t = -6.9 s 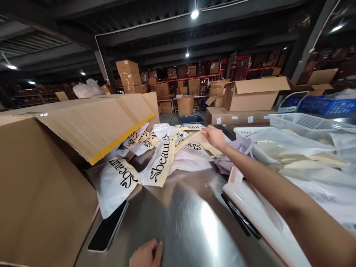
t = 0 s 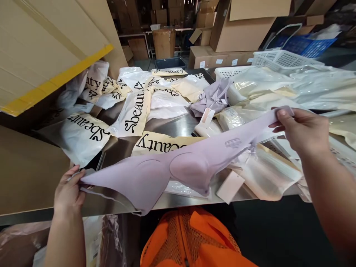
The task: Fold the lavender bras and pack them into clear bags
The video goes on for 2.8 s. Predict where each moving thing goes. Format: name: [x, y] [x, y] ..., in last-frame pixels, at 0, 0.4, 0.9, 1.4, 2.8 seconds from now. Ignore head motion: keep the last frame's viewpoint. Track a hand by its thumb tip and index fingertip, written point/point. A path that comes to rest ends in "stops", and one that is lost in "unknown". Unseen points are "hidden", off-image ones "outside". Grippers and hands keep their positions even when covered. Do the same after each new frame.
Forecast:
clear bag with cream beauty header: [170, 152] [170, 152] [170, 152] [170, 152] [166, 170]
lavender bra: [171, 167] [177, 163] [178, 162] [166, 162] [226, 110]
left hand: [87, 170]/[80, 166] [105, 166]/[98, 158] [103, 165]/[100, 163] [123, 141]/[108, 126] [151, 192]/[163, 181]
right hand: [276, 112]/[273, 112] [248, 116]/[247, 120] [245, 119]/[246, 121] [161, 188]/[158, 176] [250, 97]/[228, 106]

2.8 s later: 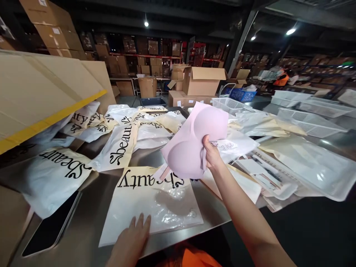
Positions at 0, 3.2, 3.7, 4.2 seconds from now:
clear bag with cream beauty header: [151, 204] [154, 190] [152, 186] [140, 197]
left hand: [135, 236]/[149, 218] [164, 203]/[171, 187] [132, 242]/[129, 250] [81, 265]/outside

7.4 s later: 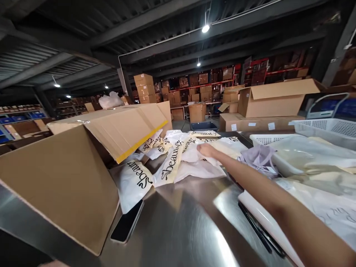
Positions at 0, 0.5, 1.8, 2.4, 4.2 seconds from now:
clear bag with cream beauty header: [197, 159] [192, 198] [226, 242] [229, 240] hidden
lavender bra: hidden hidden [235, 247] [249, 248] [213, 255]
right hand: [197, 139]/[198, 138] [229, 246]/[229, 249] [280, 248]/[287, 258] outside outside/[194, 255]

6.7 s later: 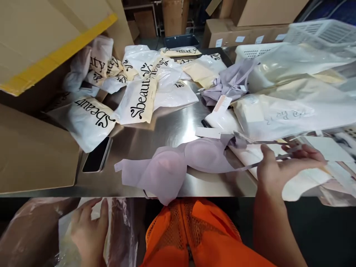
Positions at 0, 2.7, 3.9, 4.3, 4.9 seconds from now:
lavender bra: [184, 162] hidden [153, 152] [177, 161] [179, 150]
right hand: [261, 148]/[302, 149] [212, 151]/[212, 147] [262, 137]/[268, 123] [305, 117]/[286, 124] [263, 93]/[269, 103]

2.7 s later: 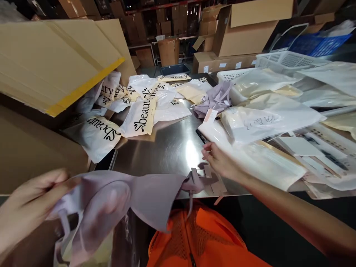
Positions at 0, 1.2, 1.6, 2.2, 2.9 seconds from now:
lavender bra: hidden [154, 151] [175, 167] [177, 159] [172, 156]
right hand: [201, 152]/[203, 150] [231, 135]/[238, 127] [258, 121]/[254, 128] [235, 106]/[243, 114] [197, 149]/[195, 137]

